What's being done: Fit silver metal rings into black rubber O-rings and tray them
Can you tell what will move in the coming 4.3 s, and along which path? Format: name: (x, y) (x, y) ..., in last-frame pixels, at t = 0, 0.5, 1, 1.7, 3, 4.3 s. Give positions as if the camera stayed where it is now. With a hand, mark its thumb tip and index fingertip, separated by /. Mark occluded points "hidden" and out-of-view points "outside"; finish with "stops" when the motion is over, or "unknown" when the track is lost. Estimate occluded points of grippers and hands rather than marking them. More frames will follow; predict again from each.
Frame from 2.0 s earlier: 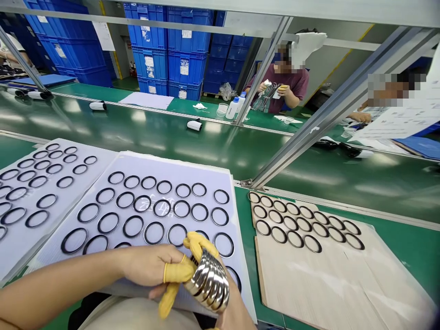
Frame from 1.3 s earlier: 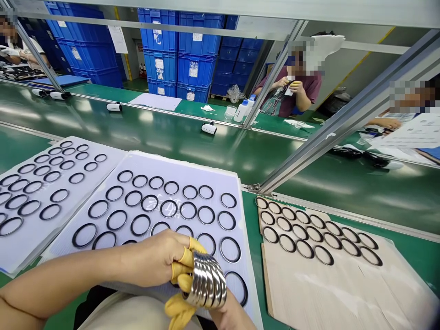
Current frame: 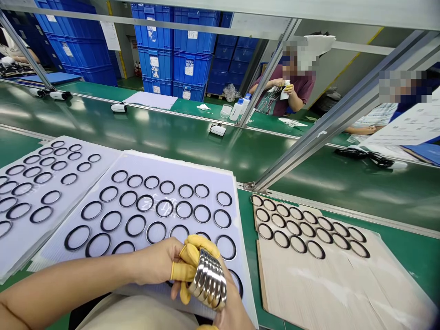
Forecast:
stack of silver metal rings: (208, 280) (200, 276) (200, 278) (212, 277) (202, 280) (205, 284)
left hand: (207, 278)/(192, 291) (196, 270)/(172, 281) (196, 272)/(189, 285) (182, 273)/(199, 307) (183, 271)/(185, 286) (201, 278)/(186, 288)
right hand: outside/(182, 248) (187, 328)/(169, 292) outside/(159, 298) (186, 325)/(194, 239) outside/(170, 290) outside/(194, 234)

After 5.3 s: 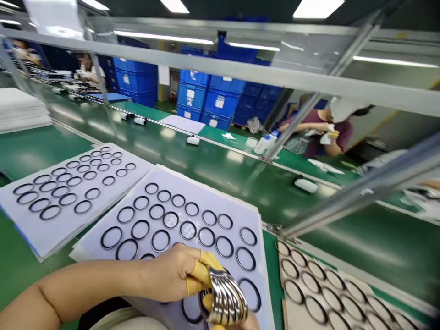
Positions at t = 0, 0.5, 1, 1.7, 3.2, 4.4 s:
stack of silver metal rings: (226, 297) (180, 211) (169, 179) (183, 183) hidden hidden
left hand: (211, 283)/(220, 307) (155, 198)/(160, 197) (159, 176)/(160, 172) (166, 182)/(167, 178) (132, 198)/(141, 197) (153, 191)/(153, 187)
right hand: (207, 314)/(199, 304) (179, 204)/(178, 207) (166, 181)/(168, 185) (181, 185)/(182, 189) (200, 194)/(195, 191) unknown

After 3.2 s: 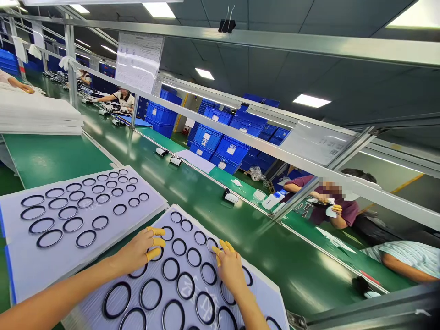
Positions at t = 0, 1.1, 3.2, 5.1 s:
left hand: (155, 248)/(164, 249) (173, 240)/(172, 234) (209, 295)/(211, 294) (252, 329)/outside

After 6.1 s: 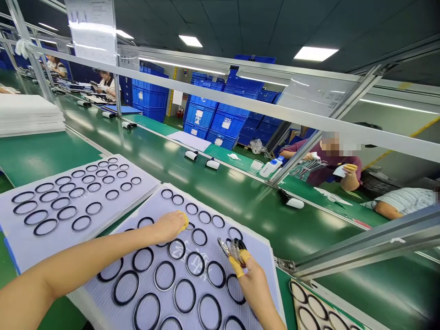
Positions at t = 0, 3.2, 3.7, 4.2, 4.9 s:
stack of silver metal rings: (232, 251) hidden outside outside outside
left hand: (188, 228)/(186, 230) (227, 326)/(228, 309) outside outside outside

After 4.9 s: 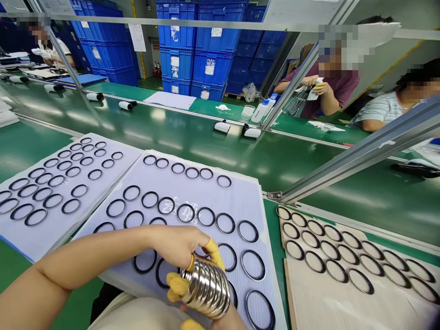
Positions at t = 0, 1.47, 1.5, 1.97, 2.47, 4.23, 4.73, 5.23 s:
stack of silver metal rings: (206, 287) (212, 306) (212, 306) (215, 313) (227, 299) (239, 309) (239, 300) (239, 295)
left hand: (199, 272)/(221, 279) (234, 313)/(219, 295) (233, 314)/(219, 296) (233, 307)/(225, 301) (207, 315)/(205, 322) (238, 317)/(228, 320) (227, 310)/(222, 313) (232, 301)/(218, 308)
right hand: outside/(175, 295) (195, 300)/(192, 292) (195, 300)/(191, 294) unknown

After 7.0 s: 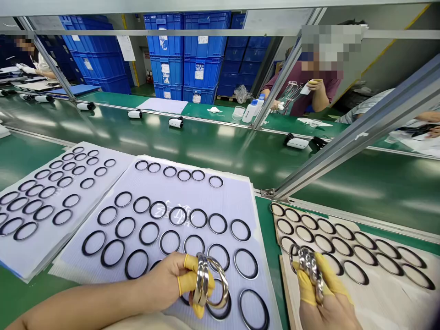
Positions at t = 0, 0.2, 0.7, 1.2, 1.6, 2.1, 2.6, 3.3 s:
stack of silver metal rings: (208, 282) (210, 285) (220, 296) (223, 301) (221, 295) (224, 284) (230, 296) (227, 297)
single black-edged silver ring: (296, 258) (282, 262) (275, 267) stops
left hand: (212, 278)/(209, 298) (216, 283)/(210, 302) (224, 288)/(224, 308) (213, 293)/(210, 317) (203, 283)/(193, 293) (202, 267)/(188, 273) outside/(190, 312) outside
right hand: (298, 274)/(296, 264) (276, 260)/(273, 264) unknown

